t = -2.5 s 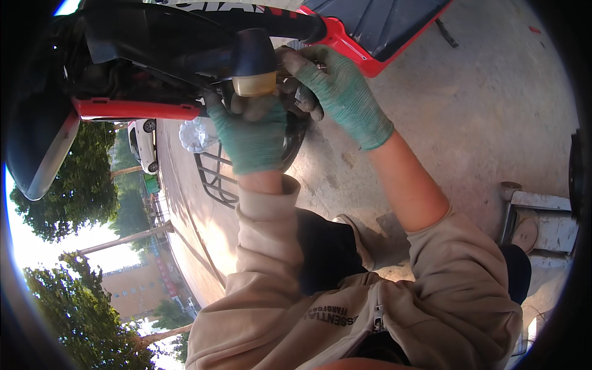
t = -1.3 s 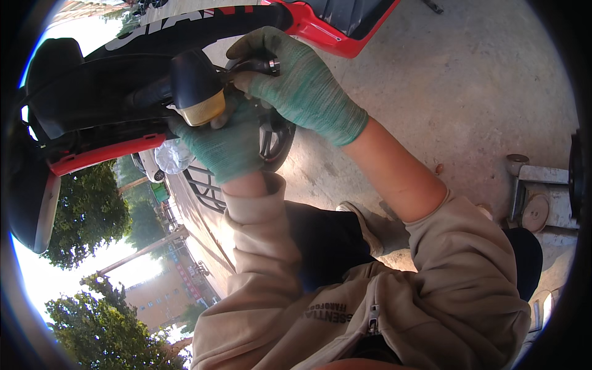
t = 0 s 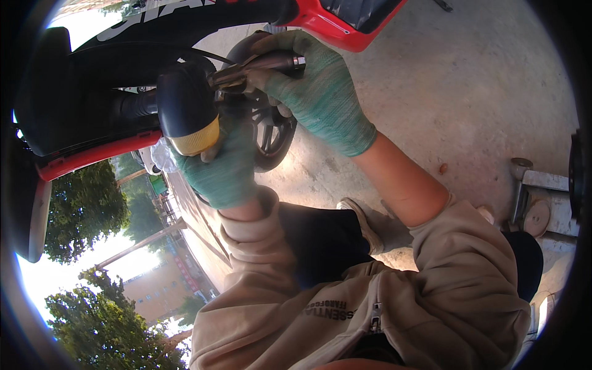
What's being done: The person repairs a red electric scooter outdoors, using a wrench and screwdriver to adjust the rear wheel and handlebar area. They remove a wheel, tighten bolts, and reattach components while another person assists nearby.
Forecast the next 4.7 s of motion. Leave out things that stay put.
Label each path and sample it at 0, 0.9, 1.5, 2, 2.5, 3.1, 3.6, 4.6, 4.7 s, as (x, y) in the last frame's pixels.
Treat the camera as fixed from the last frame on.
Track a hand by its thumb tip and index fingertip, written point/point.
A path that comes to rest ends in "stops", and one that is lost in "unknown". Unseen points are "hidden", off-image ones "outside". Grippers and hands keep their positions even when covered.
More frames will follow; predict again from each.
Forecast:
black-handled screwdriver: (259, 66) (257, 64) (252, 77) (254, 70) (238, 66) (235, 62) (244, 59) (270, 71) (271, 74)
left hand: (171, 120)/(183, 141) (177, 118)/(191, 142) (176, 116)/(193, 138) (174, 113)/(193, 137) (165, 94)/(181, 111) (171, 102)/(193, 121) (152, 154)/(182, 153) (169, 147)/(186, 137) (167, 148)/(184, 138)
right hand: (249, 78)/(256, 56) (254, 72)/(252, 65) (254, 69)/(247, 79) (244, 86)/(243, 63) (239, 57)/(243, 57) (240, 64)/(242, 54) (249, 44)/(240, 49) (276, 65)/(278, 52) (277, 74)/(281, 59)

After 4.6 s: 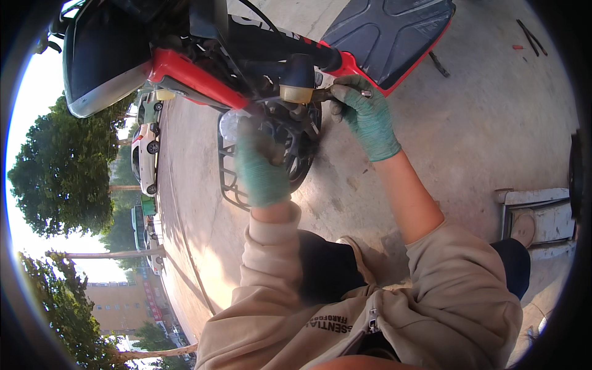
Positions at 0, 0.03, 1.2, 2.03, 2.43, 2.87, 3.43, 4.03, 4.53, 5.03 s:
black-handled screwdriver: (326, 94) (326, 96) (364, 103) (426, 163) (426, 156) (424, 156) (433, 165) stops
left hand: (241, 121)/(256, 119) (239, 121)/(254, 119) (324, 135)/(334, 120) (413, 178)/(414, 171) (405, 184)/(407, 183) (397, 205)/(406, 196) (404, 225)/(415, 219) (394, 227)/(404, 223) (397, 225)/(408, 221) (405, 224)/(415, 222)
right hand: (336, 88)/(337, 82) (335, 94)/(338, 87) (386, 95)/(386, 90) (433, 167)/(436, 167) (432, 162)/(435, 157) (430, 159)/(434, 155) (256, 54)/(275, 38) (250, 48)/(281, 40) (289, 42)/(305, 37) (300, 100)/(300, 47)

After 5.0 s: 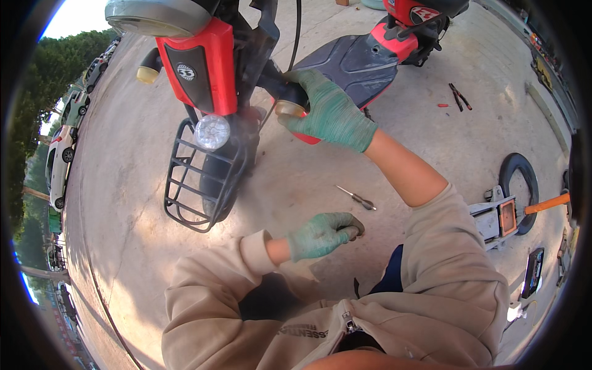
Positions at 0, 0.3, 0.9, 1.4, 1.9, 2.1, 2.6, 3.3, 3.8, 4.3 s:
left hand: (355, 232)/(360, 233) (354, 238)/(360, 237) (343, 244)/(353, 238) (311, 227)/(319, 217) (305, 230)/(311, 224) (305, 238)/(309, 233) (166, 269)/(192, 260) unknown
right hand: (281, 120)/(290, 77) (286, 121)/(294, 75) (313, 180)/(314, 158) (308, 198)/(304, 184) (238, 193)/(254, 187) (195, 209)/(219, 206) (135, 221)/(168, 258) (139, 133)/(125, 165) unknown

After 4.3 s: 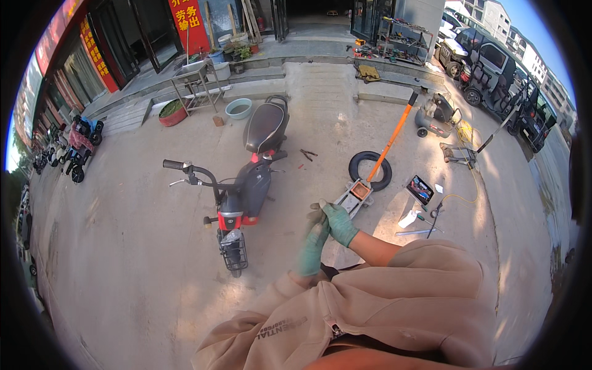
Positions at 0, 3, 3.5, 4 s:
green work glove: (314, 242) (351, 254) (381, 192) (387, 185)
right hand: (320, 203)/(311, 208) (358, 230)/(356, 235) (380, 173)/(381, 180) (387, 169)/(387, 174)

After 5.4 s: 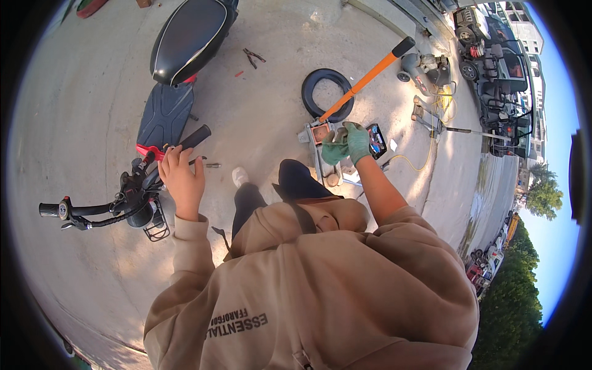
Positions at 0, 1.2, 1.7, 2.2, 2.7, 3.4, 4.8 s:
floor jack with orange handle: (323, 148) (358, 113) (353, 123) (346, 150) (333, 192) (333, 192) hidden
green work glove: (334, 148) (391, 88) (423, 107) (372, 80) (282, 63) (190, 91) (156, 154)
left hand: (198, 157)/(192, 148) (321, 69)/(316, 64) (320, 78)/(314, 75) (334, 99)/(326, 99) (287, 164)/(282, 163) (261, 161)/(257, 158) (215, 188)/(211, 187)
right hand: (346, 121)/(344, 122) (391, 72)/(391, 69) (433, 92)/(434, 94) (368, 66)/(365, 66) (262, 58)/(260, 65) (174, 100)/(177, 104) (144, 167)/(140, 172)

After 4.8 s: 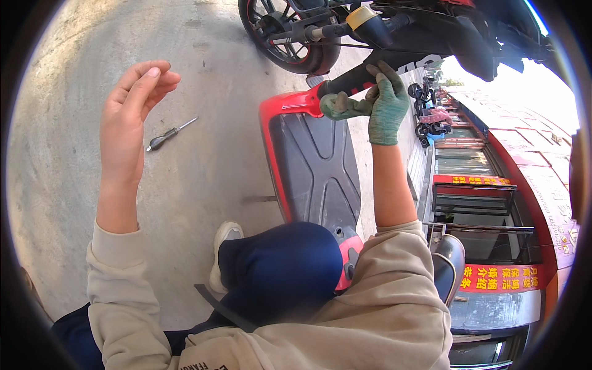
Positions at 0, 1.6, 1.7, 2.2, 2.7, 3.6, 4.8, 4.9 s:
red and black electric scooter: (328, 134) (328, 134) (328, 134) (328, 134) (494, 86) (343, 97) (317, 92) (320, 89)
green work glove: (342, 105) (382, 82) (382, 72) (467, 118) (544, 135) (552, 148) (549, 159) (547, 168)
left hand: (155, 72)/(170, 69) (368, 30)/(394, 3) (361, 24)/outside (360, 23)/(385, 1) (357, 22)/outside outside (281, 83)/(290, 82) (291, 83)/(299, 82)
right hand: (379, 74)/(378, 63) (411, 33)/(408, 13) (414, 24)/(409, 10) (505, 100)/(501, 103) (552, 86)/(558, 91) (547, 87)/(552, 101) (545, 102)/(550, 123) (546, 110)/(550, 131)

